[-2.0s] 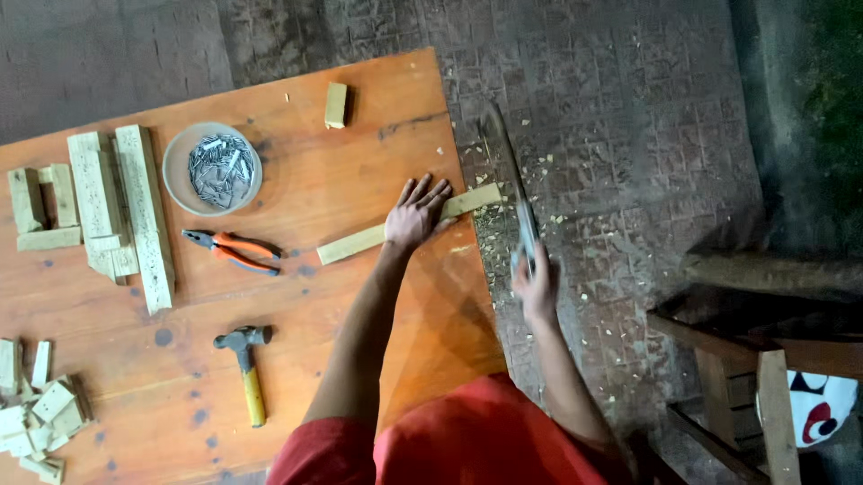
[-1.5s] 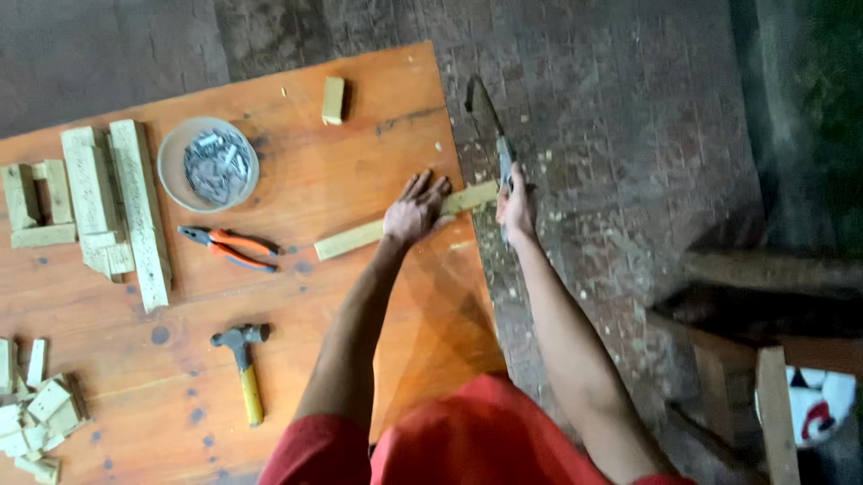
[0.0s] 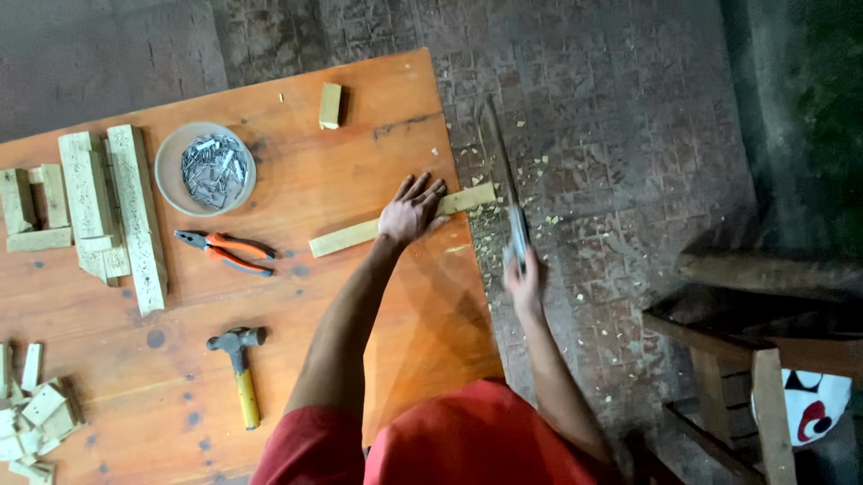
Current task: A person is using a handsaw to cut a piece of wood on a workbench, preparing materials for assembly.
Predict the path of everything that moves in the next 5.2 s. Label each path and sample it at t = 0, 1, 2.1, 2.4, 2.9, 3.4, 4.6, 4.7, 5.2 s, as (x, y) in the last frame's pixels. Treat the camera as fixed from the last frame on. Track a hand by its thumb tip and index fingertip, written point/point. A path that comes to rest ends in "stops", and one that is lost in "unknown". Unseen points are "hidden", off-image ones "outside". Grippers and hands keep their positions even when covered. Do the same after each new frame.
hacksaw with grey handle: (512, 201) (516, 237) (521, 224) (509, 158) (517, 172) (530, 237) (530, 232) (530, 243) (515, 185)
left hand: (446, 218)/(446, 187) (442, 218)/(435, 194) (447, 221)/(435, 204) (447, 218)/(435, 204) (450, 221)/(438, 205) (451, 221)/(439, 205) (450, 220)/(438, 200) stops
right hand: (501, 254)/(511, 248) (536, 293)/(517, 329) (541, 289)/(524, 316) (525, 203)/(504, 231) (511, 226)/(513, 226) (554, 303)/(532, 335) (520, 309)/(527, 316) (554, 315)/(537, 344) (523, 235)/(510, 264)

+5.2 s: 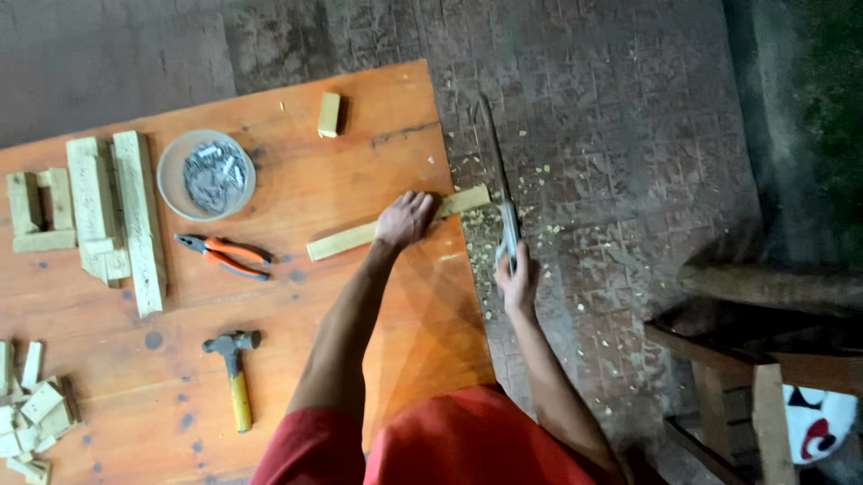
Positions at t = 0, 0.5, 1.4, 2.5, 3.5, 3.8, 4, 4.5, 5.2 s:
hacksaw with grey handle: (506, 193) (519, 243) (512, 214) (511, 215) (503, 222) (516, 222) (520, 213) (481, 156) (499, 187)
left hand: (439, 222)/(427, 205) (439, 223)/(426, 201) (442, 211)/(419, 199) (444, 210)/(420, 200) (445, 213)/(416, 198) (448, 209)/(419, 201) (446, 208)/(418, 201) (446, 206)/(412, 190) (450, 236)/(423, 222)
right hand: (514, 242)/(501, 271) (508, 324)/(515, 325) (501, 263)/(504, 296) (504, 274)/(510, 302) (492, 282)/(497, 310) (509, 266)/(512, 316) (518, 260)/(527, 304) (474, 171)/(477, 178) (509, 210)/(496, 245)

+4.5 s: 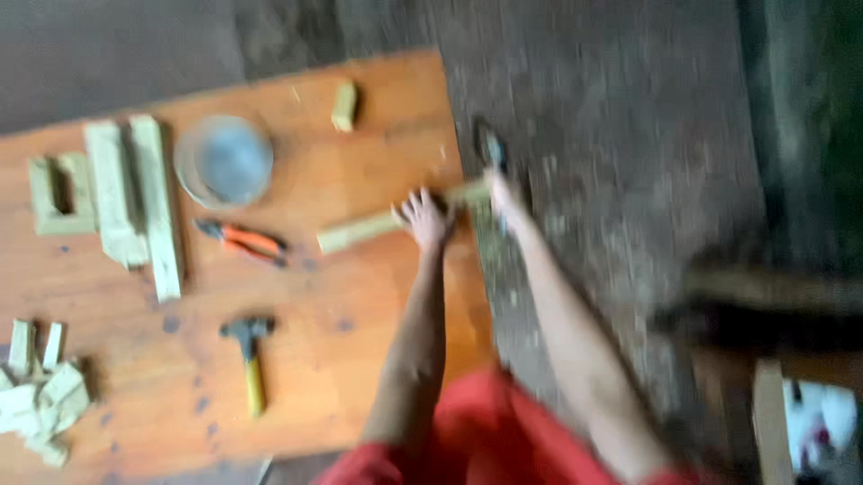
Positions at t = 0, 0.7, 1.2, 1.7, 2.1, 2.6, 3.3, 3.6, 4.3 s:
hacksaw with grey handle: (494, 155) (511, 185) (516, 222) (511, 191) (508, 187) (506, 180) (511, 203) (507, 181) (505, 174)
long narrow wooden strip: (406, 216) (410, 235) (405, 227) (406, 226) (405, 220) (402, 219) (402, 216) stops
left hand: (457, 203)/(423, 186) (460, 232)/(434, 218) (460, 213)/(450, 205) (462, 215)/(448, 209) (462, 204)/(443, 198) (459, 205)/(445, 204) (458, 199)/(441, 199) (459, 198)/(441, 199) (458, 194)/(440, 192)
right hand: (487, 169)/(489, 177) (520, 208)/(506, 242) (530, 271)/(508, 304) (526, 229)/(505, 260) (515, 229)/(498, 261) (517, 223)/(495, 246) (521, 257)/(503, 286) (495, 245)/(491, 247) (495, 237)/(502, 226)

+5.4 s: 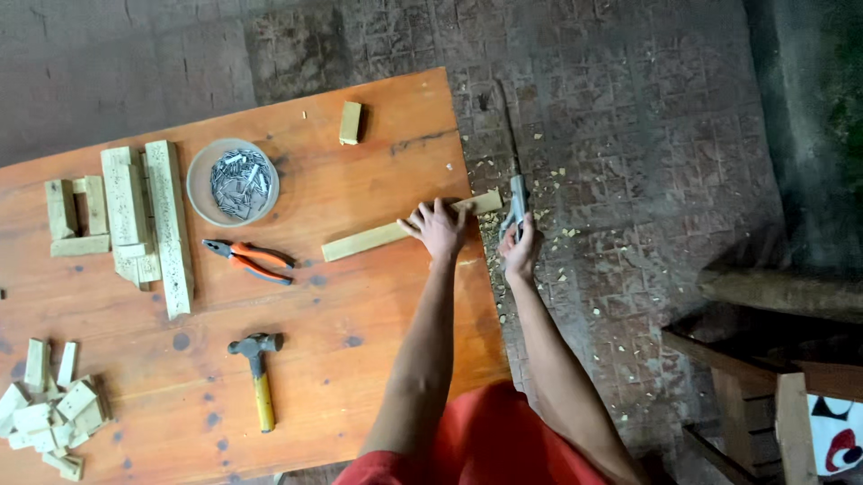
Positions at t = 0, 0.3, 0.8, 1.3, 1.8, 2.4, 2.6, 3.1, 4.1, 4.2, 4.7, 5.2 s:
hacksaw with grey handle: (516, 170) (510, 168) (522, 250) (510, 201) (510, 178) (514, 231) (510, 169) (523, 235) (514, 198) (508, 191) (509, 167) (499, 158)
left hand: (467, 209)/(442, 201) (470, 219)/(445, 208) (467, 220)/(440, 201) (467, 221)/(441, 203) (461, 221)/(441, 203) (463, 216)/(443, 203) (462, 218)/(443, 206) (465, 213)/(441, 201) (463, 225)/(445, 208) (465, 225)/(446, 208) (465, 233)/(440, 202) (467, 223)/(446, 207)
right hand: (530, 211)/(508, 244) (525, 211)/(505, 244) (541, 317)/(520, 349) (510, 262)/(516, 252) (521, 222)/(508, 251) (504, 308)/(513, 296) (524, 212)/(505, 243) (540, 294)/(519, 323) (496, 244)/(502, 262) (499, 225)/(503, 250) (502, 174)/(508, 191) (481, 161)/(495, 167)

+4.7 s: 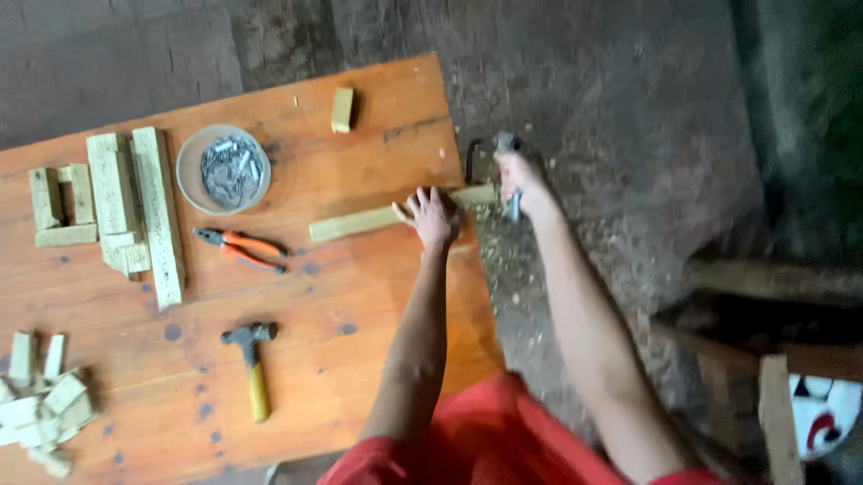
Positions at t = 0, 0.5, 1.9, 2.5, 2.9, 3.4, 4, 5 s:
hacksaw with grey handle: (504, 151) (495, 142) (526, 171) (521, 187) (496, 156) (505, 188) (496, 156) (511, 201)
right hand: (497, 158)/(503, 175) (477, 145)/(491, 151) (517, 188)/(532, 218) (509, 206)/(518, 239) (486, 168)/(490, 190) (491, 222)/(497, 252) (486, 165)/(497, 179) (530, 230)/(512, 274)

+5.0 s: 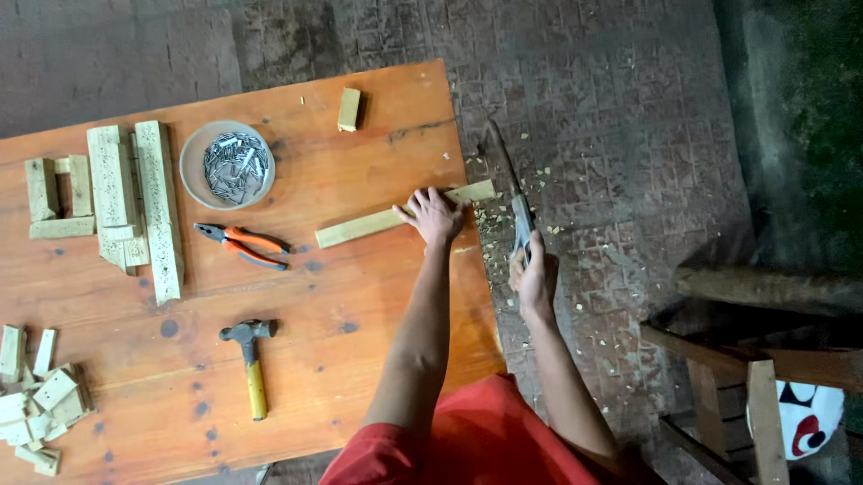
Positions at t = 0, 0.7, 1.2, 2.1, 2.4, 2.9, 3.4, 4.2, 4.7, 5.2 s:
hacksaw with grey handle: (518, 201) (494, 154) (514, 215) (492, 153) (501, 157) (514, 185) (492, 187) (510, 206) (498, 174) (493, 167)
long narrow wooden strip: (405, 214) (404, 216) (404, 211) (405, 216) (404, 214) (407, 219) (402, 239) (402, 230) stops
left hand: (464, 203)/(435, 192) (466, 209)/(436, 190) (461, 210)/(432, 189) (465, 206)/(433, 189) (465, 206)/(437, 194) (461, 217)/(435, 204) (462, 231)/(447, 214) (461, 225)/(448, 208) stops
right hand: (537, 228)/(519, 272) (500, 151)/(489, 188) (528, 269)/(507, 300) (499, 144)/(493, 179) (510, 183)/(493, 214) (503, 212)/(499, 243) (485, 203)/(489, 233) (504, 240)/(506, 265) (485, 179)/(500, 190) (477, 171)/(487, 178)

